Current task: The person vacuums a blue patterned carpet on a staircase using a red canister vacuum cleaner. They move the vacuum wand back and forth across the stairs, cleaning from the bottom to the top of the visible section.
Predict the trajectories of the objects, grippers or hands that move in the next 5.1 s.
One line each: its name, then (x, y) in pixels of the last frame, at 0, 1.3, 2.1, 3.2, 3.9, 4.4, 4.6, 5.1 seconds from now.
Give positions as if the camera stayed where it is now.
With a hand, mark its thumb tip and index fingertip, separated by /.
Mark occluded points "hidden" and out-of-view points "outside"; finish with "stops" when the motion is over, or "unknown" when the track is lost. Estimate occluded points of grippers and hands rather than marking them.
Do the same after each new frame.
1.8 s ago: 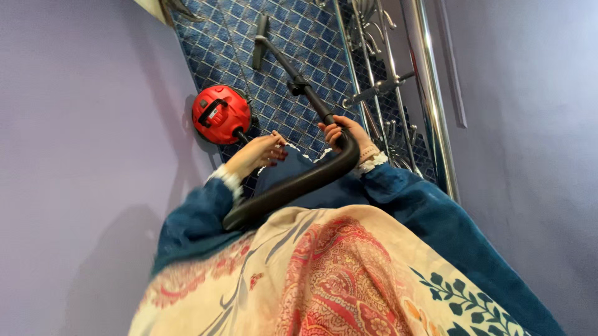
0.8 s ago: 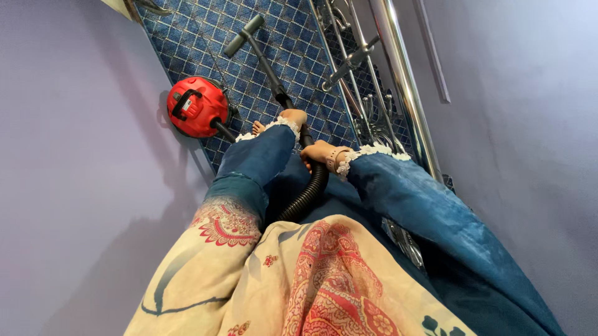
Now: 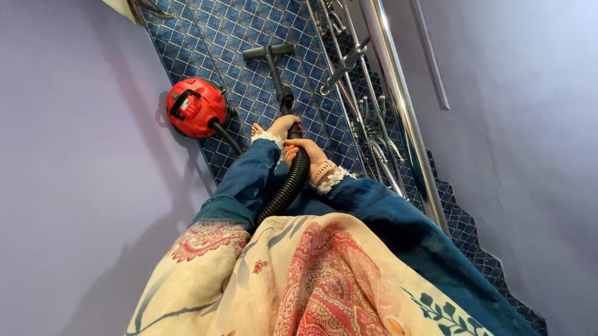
black vacuum wand with hose: (283, 97) (278, 44) (266, 122) (273, 86) (294, 154) (277, 135) (282, 124) (287, 114)
left hand: (301, 118)/(300, 121) (290, 93)/(286, 66) (292, 159)/(291, 150) (290, 133)/(293, 112) (314, 196)/(313, 184) (297, 180)/(299, 164) (297, 163)/(300, 150) (303, 159)/(308, 147)
right hand: (287, 139)/(289, 144) (294, 80)/(286, 85) (296, 162)/(298, 172) (289, 130)/(290, 123) (315, 199)/(317, 207) (298, 181)/(298, 188) (296, 166)/(295, 172) (304, 162)/(304, 167)

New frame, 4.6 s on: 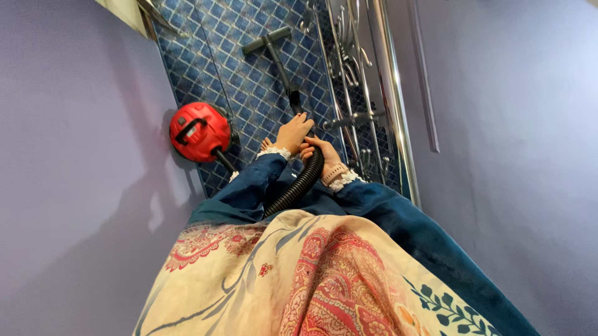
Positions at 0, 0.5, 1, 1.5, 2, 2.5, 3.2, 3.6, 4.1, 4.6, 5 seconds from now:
black vacuum wand with hose: (293, 97) (299, 86) (303, 77) (277, 58) (286, 76) (323, 78) (280, 95) (248, 45) (214, 11) (189, 78) (197, 103)
left hand: (308, 137)/(310, 124) (315, 129)/(318, 117) (319, 120)/(322, 111) (292, 94)/(295, 88) (302, 112)/(306, 105) (336, 121)/(341, 111) (307, 138)/(306, 125) (243, 138)/(236, 107) (164, 238)/(178, 240) (86, 291)/(82, 289) (81, 299)/(50, 303)
right hand: (308, 136)/(307, 143) (315, 131)/(316, 136) (319, 125)/(318, 125) (292, 102)/(293, 96) (306, 118)/(306, 118) (336, 127)/(335, 133) (306, 143)/(306, 142) (271, 89)/(268, 93) (234, 44)/(230, 53) (245, 98)/(233, 101) (265, 116)/(262, 120)

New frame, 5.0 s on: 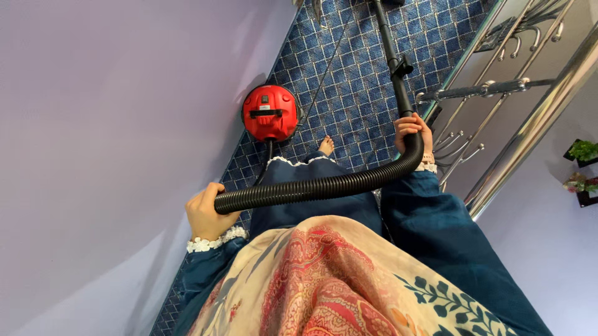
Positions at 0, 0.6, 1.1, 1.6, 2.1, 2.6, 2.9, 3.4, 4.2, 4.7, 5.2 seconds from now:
black vacuum wand with hose: (396, 75) (399, 71) (415, 51) (403, 85) (414, 35) (409, 9) (406, 40) (390, 105) (377, 75) (413, 76) (423, 49)
red vacuum canister: (270, 113) (286, 90) (326, 5) (288, 78) stops
left hand: (241, 199)/(225, 191) (244, 174)/(230, 164) (260, 145)/(253, 137) (256, 123)/(247, 121) (275, 106)/(257, 88) (265, 50)/(258, 40) (281, 58)/(269, 46) (290, 124)/(273, 98) (275, 127)/(266, 113) (294, 114)/(287, 100) (301, 102)/(295, 91)
right hand: (420, 110)/(416, 113) (417, 111)/(413, 117) (433, 89)/(429, 96) (424, 133)/(423, 140) (421, 76)/(421, 83) (415, 48)/(414, 55) (416, 75)/(414, 84) (404, 143)/(407, 153) (388, 105)/(377, 107) (427, 120)/(408, 115) (421, 92)/(408, 89)

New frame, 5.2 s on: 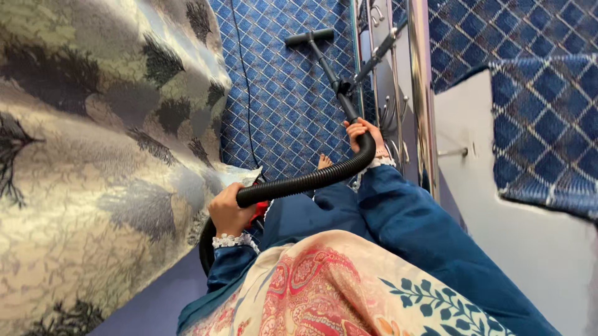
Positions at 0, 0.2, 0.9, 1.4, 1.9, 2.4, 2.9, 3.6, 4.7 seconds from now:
black vacuum wand with hose: (341, 95) (336, 72) (333, 90) (331, 154) (326, 150) (305, 80) (288, 48) (335, 120) (321, 88)
left hand: (255, 196)/(245, 190) (251, 188)/(240, 181) (234, 197)/(222, 191) (240, 216)/(229, 209) (253, 216)/(244, 208) (233, 199)/(224, 195) (237, 192)/(227, 190) (251, 204)/(244, 200) (237, 193)/(228, 192)
right hand: (359, 118)/(347, 120) (350, 99)/(348, 104) (341, 112)/(345, 118) (358, 172)/(364, 179) (359, 179)/(366, 187) (325, 115)/(325, 103) (310, 84)/(310, 74) (367, 150)/(372, 158) (340, 110)/(335, 116)

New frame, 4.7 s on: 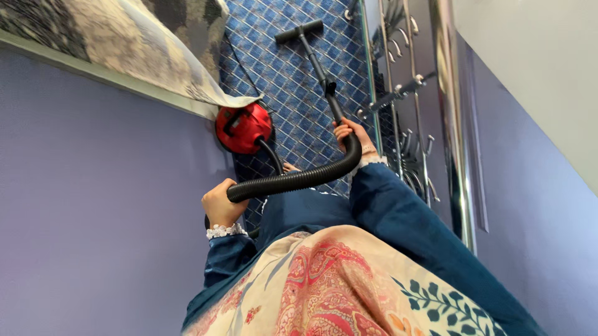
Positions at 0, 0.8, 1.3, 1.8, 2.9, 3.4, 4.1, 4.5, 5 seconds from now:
black vacuum wand with hose: (330, 95) (354, 170) (369, 139) (354, 116) (349, 145) (330, 113) (318, 84) (294, 107) (354, 145)
left hand: (247, 189)/(238, 188) (259, 227)/(251, 219) (273, 224)/(265, 219) (267, 209)/(258, 206) (267, 239)/(257, 233) (255, 229)/(245, 224) (230, 218)/(221, 212) (222, 230)/(212, 225) (275, 219)/(268, 215)
right hand: (344, 118)/(340, 123) (371, 186)/(368, 193) (374, 154)/(381, 162) (355, 133)/(359, 137) (371, 162)/(371, 171) (347, 135)/(348, 142) (314, 112)/(319, 108) (303, 135)/(305, 136) (374, 168)/(379, 176)

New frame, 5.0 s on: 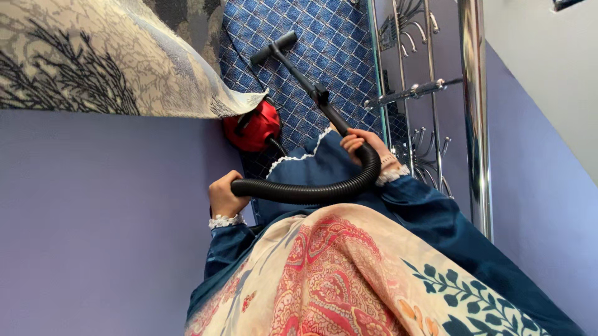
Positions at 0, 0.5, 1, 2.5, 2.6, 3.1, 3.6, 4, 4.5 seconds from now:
black vacuum wand with hose: (322, 104) (346, 96) (356, 119) (305, 128) (306, 118) (315, 79) (319, 48) (322, 21) (322, 61)
left hand: (249, 185)/(241, 182) (274, 183)/(266, 180) (283, 194)/(280, 184) (200, 175)/(197, 164) (203, 168)/(200, 158) (222, 164)/(220, 153) (237, 164)/(233, 154) (252, 153)/(248, 144) (248, 160)/(244, 151)
right hand: (349, 128)/(354, 135) (373, 113)/(376, 122) (391, 135)/(393, 143) (327, 161)/(327, 169) (329, 151)/(328, 159) (336, 107)/(335, 114) (335, 75)/(335, 81) (336, 48)/(337, 55) (350, 91)/(348, 97)

